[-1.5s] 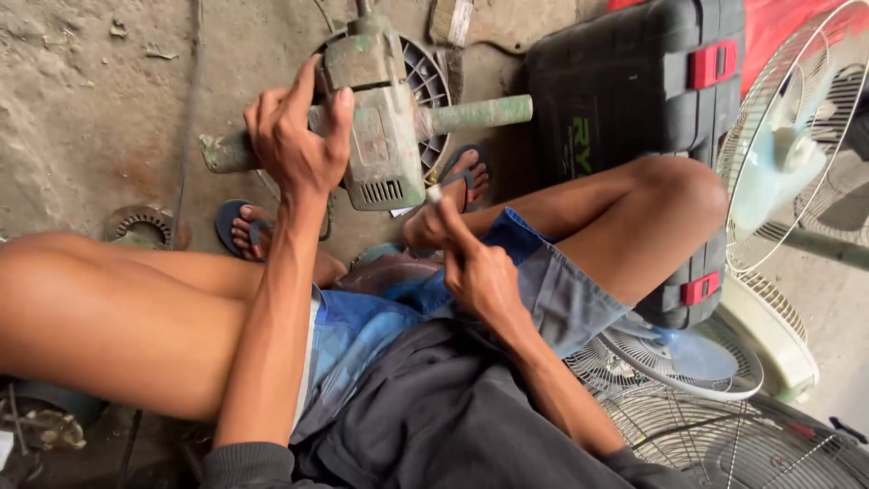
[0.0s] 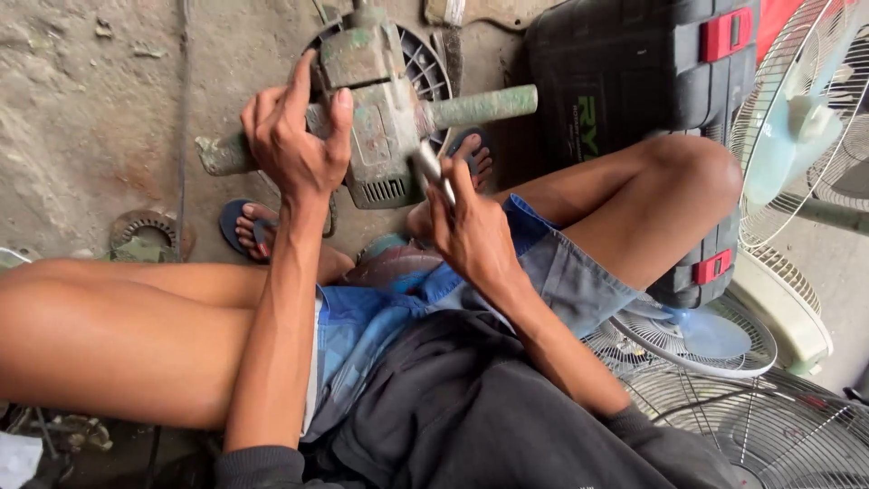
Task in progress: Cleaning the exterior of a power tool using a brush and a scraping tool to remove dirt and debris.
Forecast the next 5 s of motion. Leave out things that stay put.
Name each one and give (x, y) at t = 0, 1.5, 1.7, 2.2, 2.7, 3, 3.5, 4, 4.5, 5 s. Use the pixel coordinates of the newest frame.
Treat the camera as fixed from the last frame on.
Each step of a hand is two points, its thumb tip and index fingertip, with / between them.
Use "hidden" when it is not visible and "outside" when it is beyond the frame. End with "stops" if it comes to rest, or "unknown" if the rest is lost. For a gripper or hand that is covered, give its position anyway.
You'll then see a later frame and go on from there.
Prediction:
worn green electric drill: (376, 122) (368, 105) (371, 108) (367, 102) (367, 107) (363, 98) (370, 111) (388, 104) (392, 104) (393, 95)
metal scraping tool: (432, 168) (427, 164) (427, 136) (426, 145) (421, 165) (422, 158) (422, 131) (420, 133) (404, 166) (422, 135)
left hand: (344, 95)/(311, 50) (337, 78)/(302, 34) (339, 79)/(307, 35) (336, 76)/(304, 30) (339, 83)/(308, 41) (338, 73)/(301, 20) (348, 98)/(307, 28) (354, 59)/(328, 9) (346, 63)/(332, 25) (347, 61)/(329, 27)
right hand: (434, 197)/(444, 161) (432, 193)/(444, 166) (428, 168)/(447, 148) (428, 172)/(466, 126) (424, 192)/(443, 169) (424, 187)/(460, 136) (428, 164)/(451, 120) (429, 163)/(439, 135) (411, 206)/(422, 162) (423, 170)/(444, 144)

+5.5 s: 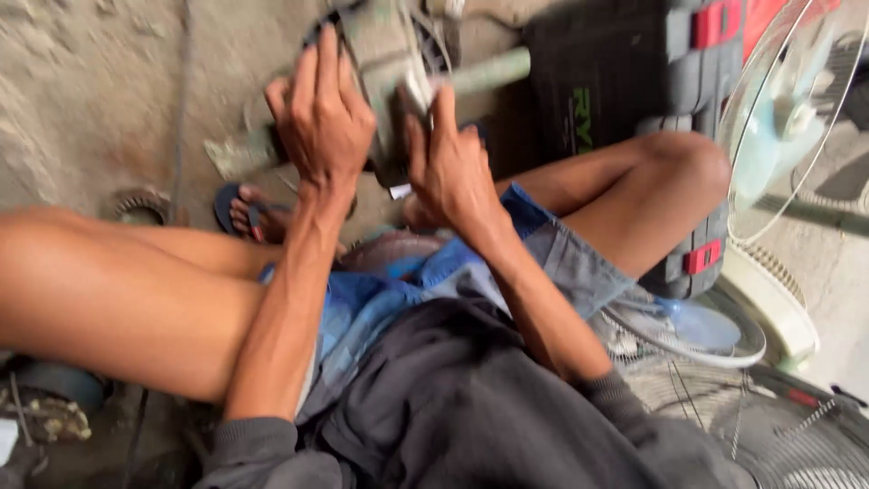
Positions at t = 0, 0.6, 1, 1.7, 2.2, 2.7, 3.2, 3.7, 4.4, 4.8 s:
worn green electric drill: (390, 84) (397, 108) (396, 113) (389, 107) (382, 112) (393, 98) (395, 103) (396, 93) (394, 93) (387, 91)
metal scraping tool: (417, 95) (428, 176) (430, 149) (406, 82) (410, 82) (403, 136) (396, 138) (378, 138) (381, 134) (370, 142)
left hand: (342, 61)/(328, 26) (345, 71)/(336, 40) (378, 70)/(339, 28) (368, 59)/(335, 17) (339, 73)/(339, 34) (273, 111)/(254, 168) (278, 108)/(270, 157) (264, 101)/(262, 145) (245, 107)/(255, 160) (245, 105)/(256, 140)
right hand: (414, 128)/(438, 99) (435, 201)/(444, 173) (445, 198)/(443, 142) (428, 130)/(422, 68) (423, 123)/(426, 66) (415, 184)/(409, 125) (403, 184)/(399, 132) (400, 171)/(383, 120) (387, 178)/(382, 127) (376, 176)/(373, 124)

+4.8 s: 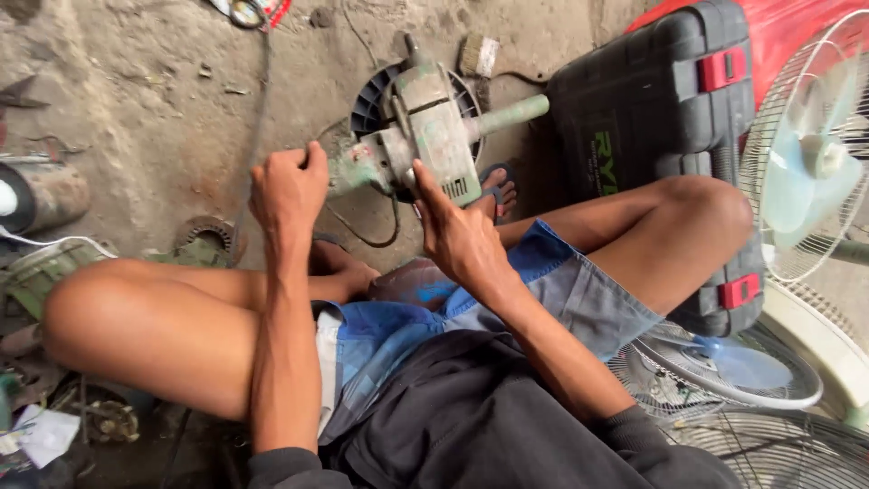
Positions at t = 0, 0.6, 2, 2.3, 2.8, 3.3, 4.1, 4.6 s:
worn green electric drill: (430, 136) (432, 125) (454, 133) (453, 136) (441, 136) (422, 144) (410, 145) (407, 133)
metal scraping tool: (413, 177) (411, 92) (534, 139) (539, 134) (544, 129) (562, 135) stops
yellow-handled wire brush: hidden hidden (496, 143) (496, 143) (496, 143) (502, 124) (511, 154) (530, 74)
left hand: (313, 148)/(319, 177) (303, 149)/(315, 180) (442, 190)/(433, 132) (434, 186)/(431, 147) (459, 195)/(436, 178) (427, 205)/(429, 236) (439, 198)/(441, 235) (441, 195)/(440, 234)
right hand: (417, 206)/(416, 163) (398, 161)/(401, 116) (505, 164)/(520, 157) (514, 163)/(528, 156) (509, 149)/(526, 139) (471, 164)/(498, 155) (492, 225)/(508, 208) (484, 129)/(500, 119)

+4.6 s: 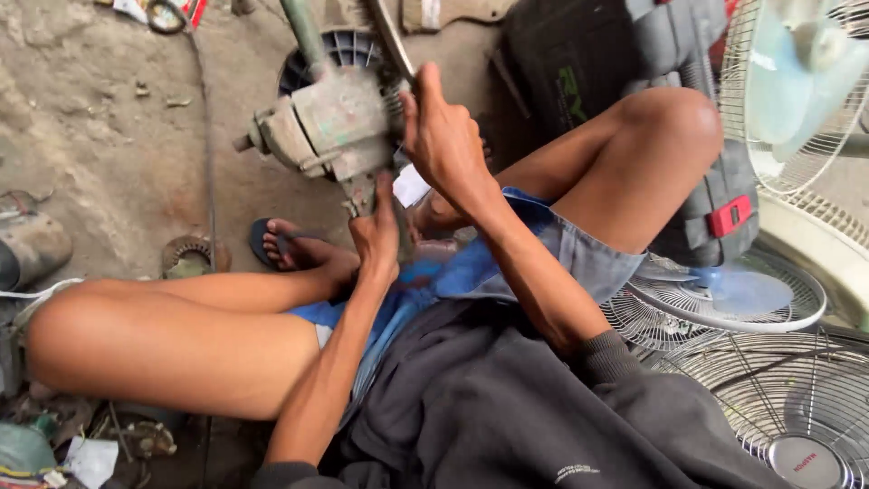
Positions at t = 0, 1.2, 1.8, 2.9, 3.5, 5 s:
yellow-handled wire brush: (395, 48) (403, 87) (371, 35) (386, 99) (406, 159) (378, 130)
left hand: (384, 180)/(395, 219) (376, 171)/(400, 217) (381, 169)/(402, 210) (361, 180)/(378, 223) (373, 179)/(387, 224) (372, 227)/(309, 183)
right hand: (407, 102)/(423, 86) (428, 165)/(440, 151) (400, 111)/(415, 95) (416, 174)/(429, 144) (440, 224)/(452, 205) (417, 197)/(429, 164)

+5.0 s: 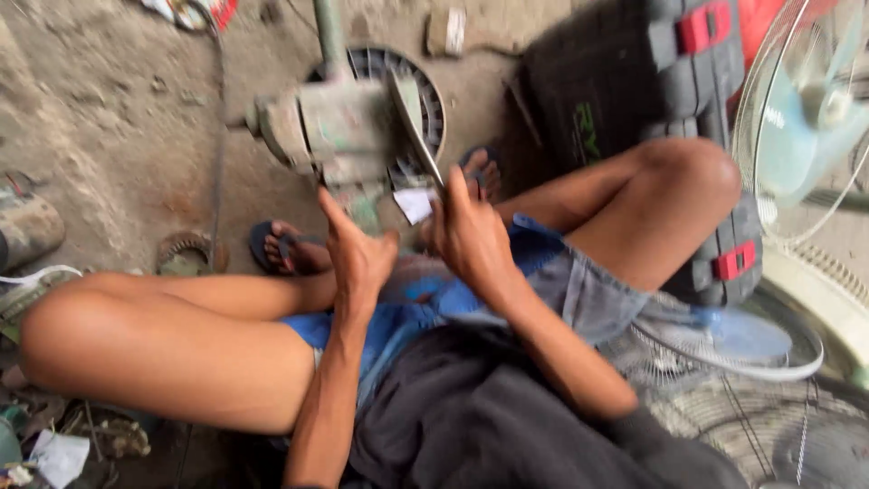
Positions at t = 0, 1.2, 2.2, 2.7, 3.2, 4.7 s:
worn green electric drill: (339, 125) (343, 97) (354, 107) (344, 104) (338, 96) (344, 122)
yellow-handled wire brush: (420, 139) (410, 65) (419, 90) (410, 86) (427, 109) (525, 85)
left hand: (387, 231)/(326, 182) (356, 224)/(308, 159) (357, 228)/(310, 165) (353, 228)/(312, 164) (354, 222)/(307, 162) (427, 191)/(333, 125)
right hand: (437, 204)/(452, 172) (432, 130)/(447, 98) (440, 159)/(457, 123) (430, 158)/(446, 130) (445, 177)/(459, 151) (529, 120)/(563, 71)

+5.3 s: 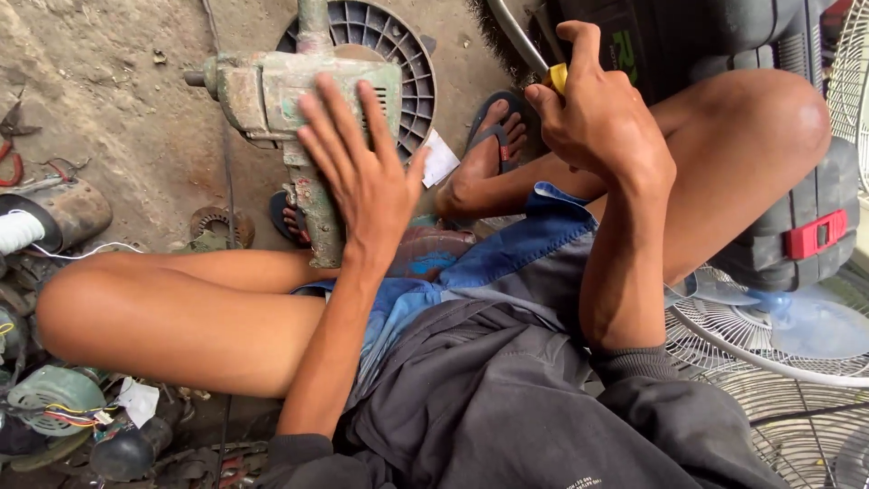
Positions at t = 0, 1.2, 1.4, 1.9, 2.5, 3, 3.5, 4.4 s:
worn green electric drill: (310, 98) (338, 105) (303, 97) (320, 94) (326, 93) (328, 93) (333, 104) (315, 89)
yellow-handled wire brush: (524, 43) (542, 49) (543, 38) (529, 40) (526, 46) (524, 48) (509, 42) (397, 104)
left hand: (433, 142)/(365, 83) (365, 45)/(367, 45) (410, 143)/(398, 44) (382, 135)/(397, 62) (396, 137)/(333, 77) (389, 138)/(339, 76) (414, 153)/(308, 108) (356, 197)/(353, 205)
right hand: (543, 92)/(575, 33) (548, 91)/(581, 51) (558, 88)/(589, 29) (554, 92)/(578, 41) (549, 95)/(573, 46) (549, 94)/(572, 44) (534, 103)/(572, 39) (442, 195)/(418, 137)

